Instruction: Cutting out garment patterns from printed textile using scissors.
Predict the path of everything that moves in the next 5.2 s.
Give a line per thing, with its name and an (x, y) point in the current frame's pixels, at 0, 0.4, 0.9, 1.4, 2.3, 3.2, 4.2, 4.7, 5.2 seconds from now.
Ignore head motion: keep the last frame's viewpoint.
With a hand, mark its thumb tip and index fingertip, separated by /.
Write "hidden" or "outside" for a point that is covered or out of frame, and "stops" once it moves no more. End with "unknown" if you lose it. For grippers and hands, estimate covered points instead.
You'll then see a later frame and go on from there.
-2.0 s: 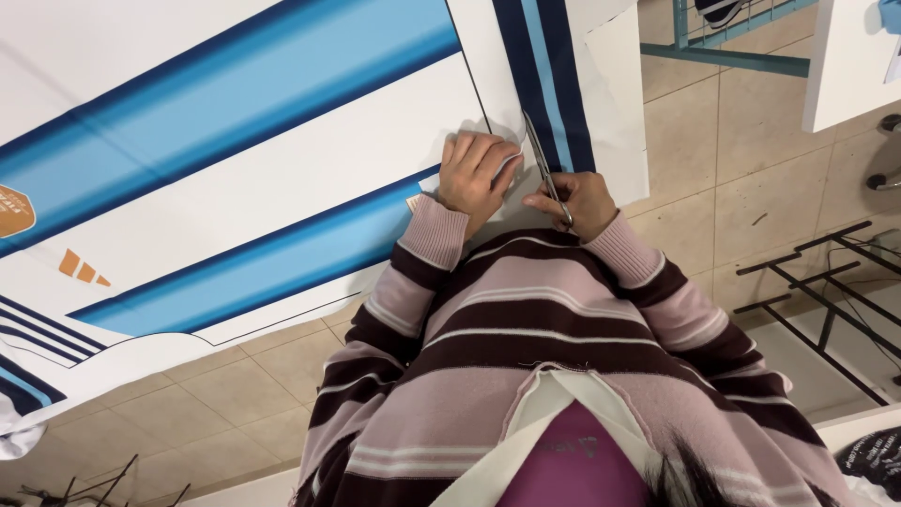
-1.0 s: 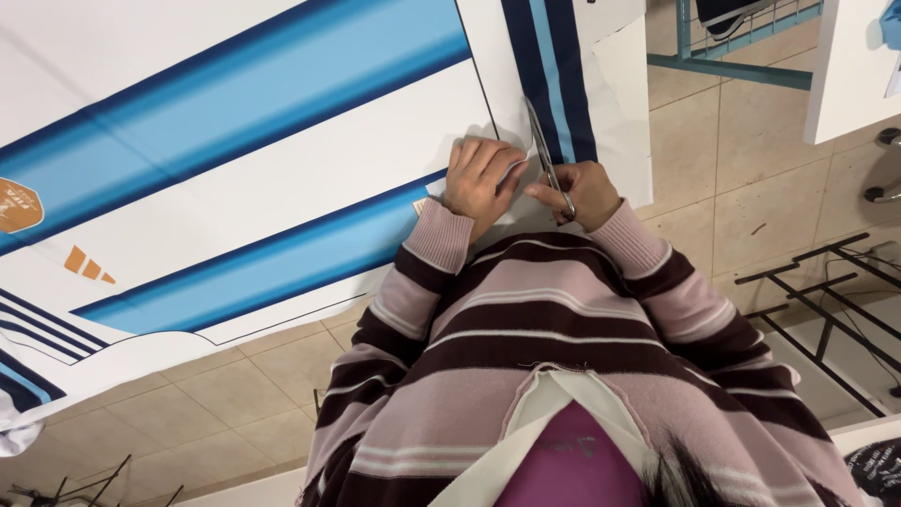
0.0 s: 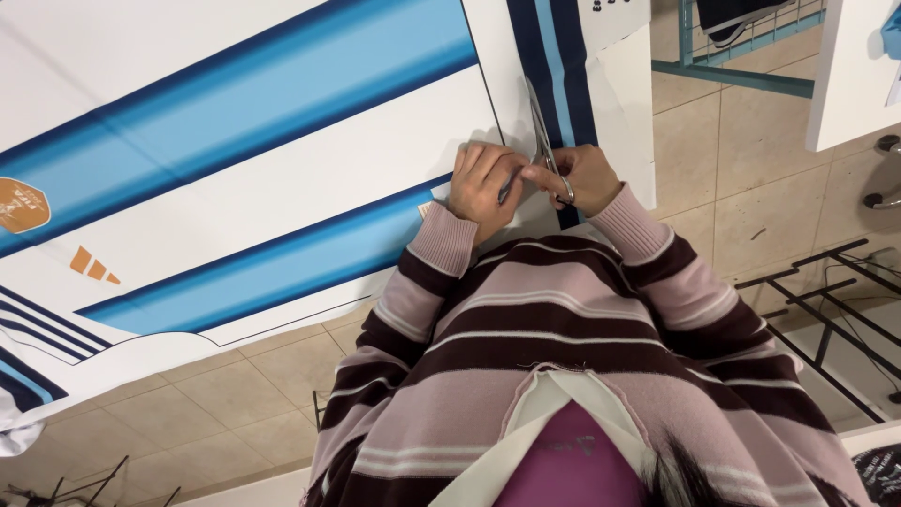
metal scissors: (548, 149) (547, 146) (547, 132) (550, 133) (548, 117) (545, 103) (542, 81) (543, 75) (546, 69)
right hand: (524, 171)/(543, 189) (524, 170)/(545, 187) (523, 155)/(542, 173) (526, 158)/(549, 176) (520, 141)/(545, 159) (515, 121)/(540, 144) (512, 99)/(538, 123) (512, 91)/(537, 117) (514, 86)/(542, 113)

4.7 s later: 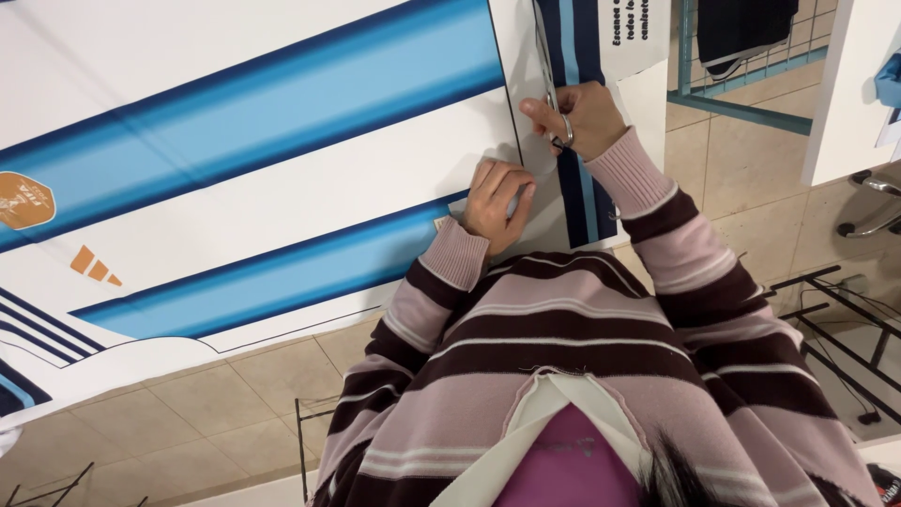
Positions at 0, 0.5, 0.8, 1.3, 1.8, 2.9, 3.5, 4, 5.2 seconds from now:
metal scissors: (552, 93) (555, 87) (554, 78) (555, 70) (602, 119) (553, 204) (563, 253) (535, 225) (509, 166)
blue and white striped jersey fabric: (260, 192) (258, 190) (258, 190) (258, 189) (266, 191) (152, 70) (166, 123) (173, 128) (209, 136)
left hand: (529, 186)/(529, 182) (530, 186)/(530, 182) (531, 186)/(532, 183) (532, 186)/(531, 183) (525, 182)/(534, 163) (160, 134)/(94, 121) (207, 215)/(143, 208) (446, 137)/(431, 100) (478, 153)/(469, 149)
right hand: (522, 107)/(544, 132) (524, 102)/(549, 129) (522, 88)/(546, 118) (520, 81)/(546, 110) (566, 150)/(584, 128) (540, 233)/(574, 175) (556, 284)/(573, 246) (522, 252)/(522, 208) (487, 188)/(502, 196)

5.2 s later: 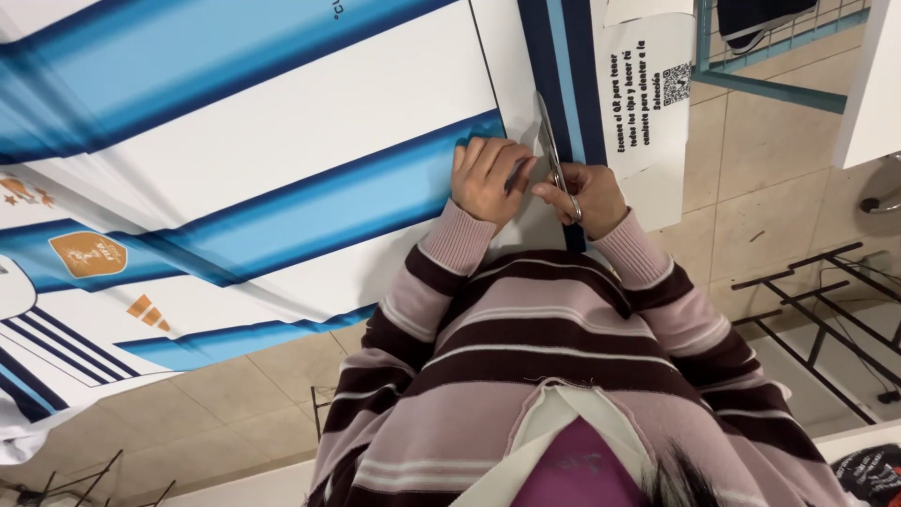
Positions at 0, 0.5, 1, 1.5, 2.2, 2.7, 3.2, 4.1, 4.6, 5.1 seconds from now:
metal scissors: (558, 166) (560, 155) (559, 143) (559, 130) (563, 116) (563, 106) (561, 89) (559, 68) (561, 61) (558, 51)
right hand: (535, 190)/(549, 197) (541, 178)/(552, 192) (535, 169)/(552, 180) (536, 154)/(549, 169) (538, 141)/(553, 158) (535, 133)/(554, 146) (533, 111)/(554, 134) (530, 90)/(550, 112) (530, 81)/(553, 108) (524, 68)/(552, 97)

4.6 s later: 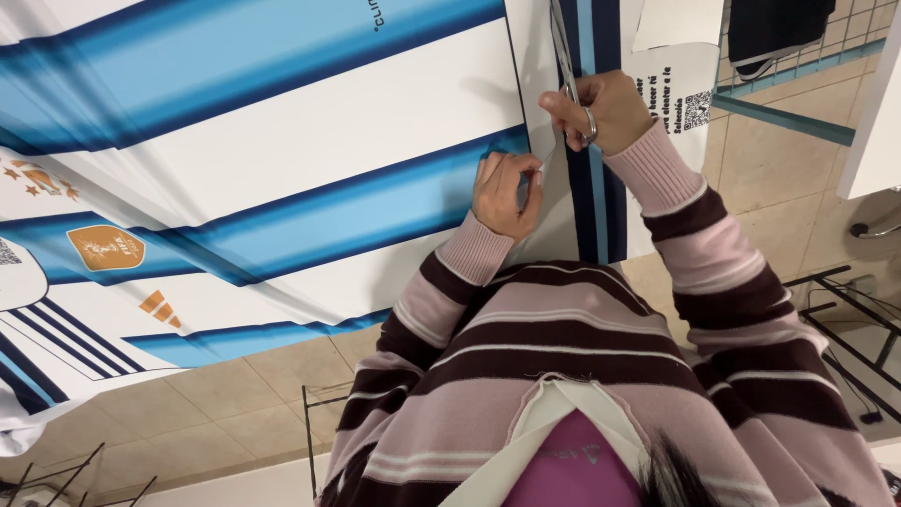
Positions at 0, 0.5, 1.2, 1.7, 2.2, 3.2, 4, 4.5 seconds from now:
metal scissors: (572, 82) (570, 72) (572, 56) (573, 43) (576, 41) (580, 17) (705, 144) (742, 206)
blue and white striped jersey fabric: (276, 152) (274, 153) (276, 152) (274, 154) (273, 153) (275, 153) (268, 176) (490, 217)
left hand: (534, 175)/(534, 165) (534, 175)/(535, 167) (536, 177)/(536, 167) (536, 175)/(538, 167) (537, 174)/(538, 166) (542, 179)/(543, 171) (475, 185)/(458, 165) (559, 237)/(567, 209)
right hand: (541, 100)/(563, 126) (536, 88)/(563, 115) (538, 67)/(563, 101) (539, 51)/(563, 85) (537, 49)/(567, 79) (539, 24)/(573, 54) (667, 158)/(682, 131) (712, 216)/(731, 182)

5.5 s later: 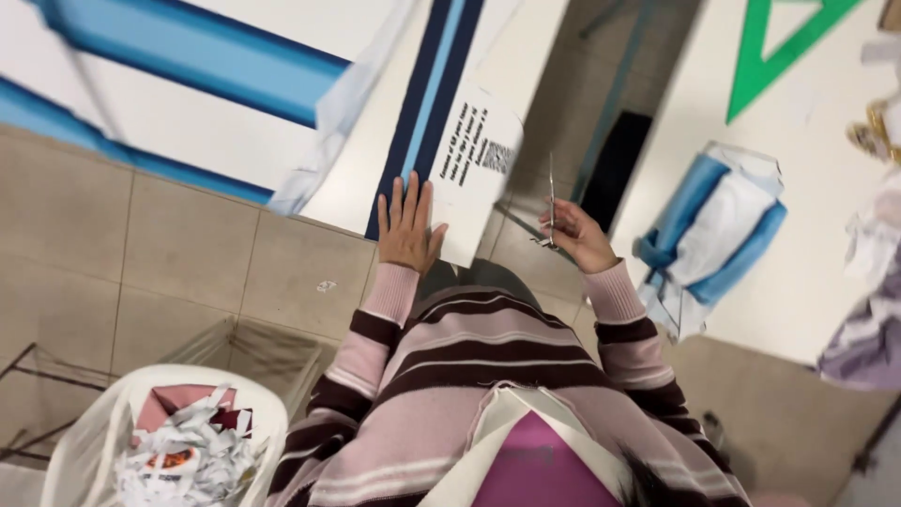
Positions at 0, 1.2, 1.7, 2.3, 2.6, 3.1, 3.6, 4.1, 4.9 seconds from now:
metal scissors: (550, 211) outside (603, 75) (600, 61) (596, 63) (584, 52) (580, 35) (588, 37) (579, 34)
left hand: (444, 225)/(425, 185) (530, 144)/(508, 102) (527, 95)/(510, 50) (531, 97)/(515, 49) (532, 98)/(515, 50) (535, 99)/(519, 48) (537, 101)/(521, 50) (537, 103)/(527, 54) (536, 105)/(527, 56)
right hand: (548, 235)/(546, 203) (582, 12)/outside (610, 97)/(603, 87) (597, 86)/(602, 82) (592, 92)/(603, 90) (579, 83)/(592, 88) (579, 67)/(585, 68) (586, 72)/(603, 69) (576, 70)/(593, 65)

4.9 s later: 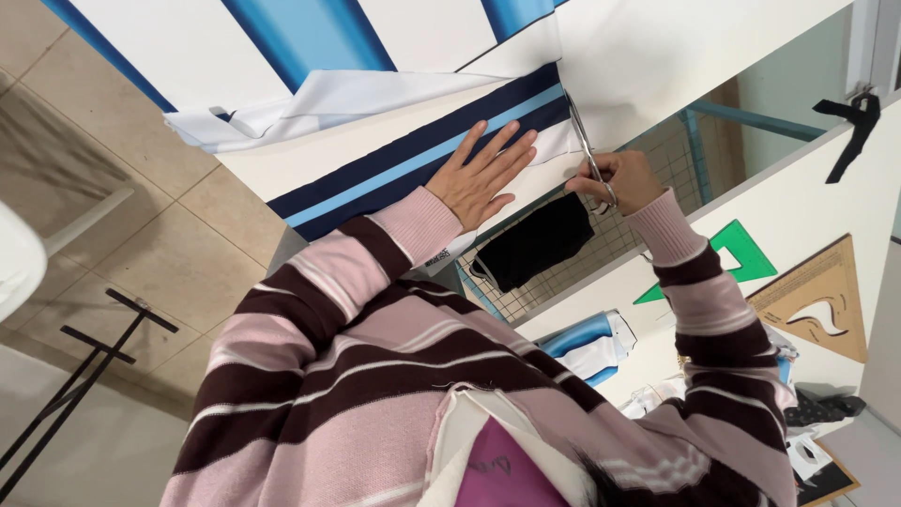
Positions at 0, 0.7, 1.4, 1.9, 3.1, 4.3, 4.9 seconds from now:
metal scissors: (588, 152) (589, 144) (586, 134) (585, 134) (537, 156) (468, 98) (766, 16)
blue and white striped jersey fabric: (279, 42) (279, 42) (279, 42) (279, 42) (279, 42) outside outside
navy and light blue fabric strip: (420, 159) (420, 159) (420, 159) (420, 159) (423, 157) (185, 161) (211, 290)
left hand: (516, 200)/(535, 149) (518, 202)/(538, 154) (519, 204)/(539, 156) (519, 204)/(540, 157) (503, 80)/(498, 61) (53, 290)/(40, 270) (212, 361)/(217, 341)
right hand: (568, 187)/(582, 187) (569, 175)/(579, 174) (564, 164)/(574, 165) (564, 163)/(577, 168) (509, 148)/(523, 127) (466, 104)/(479, 76) outside/(810, 0)

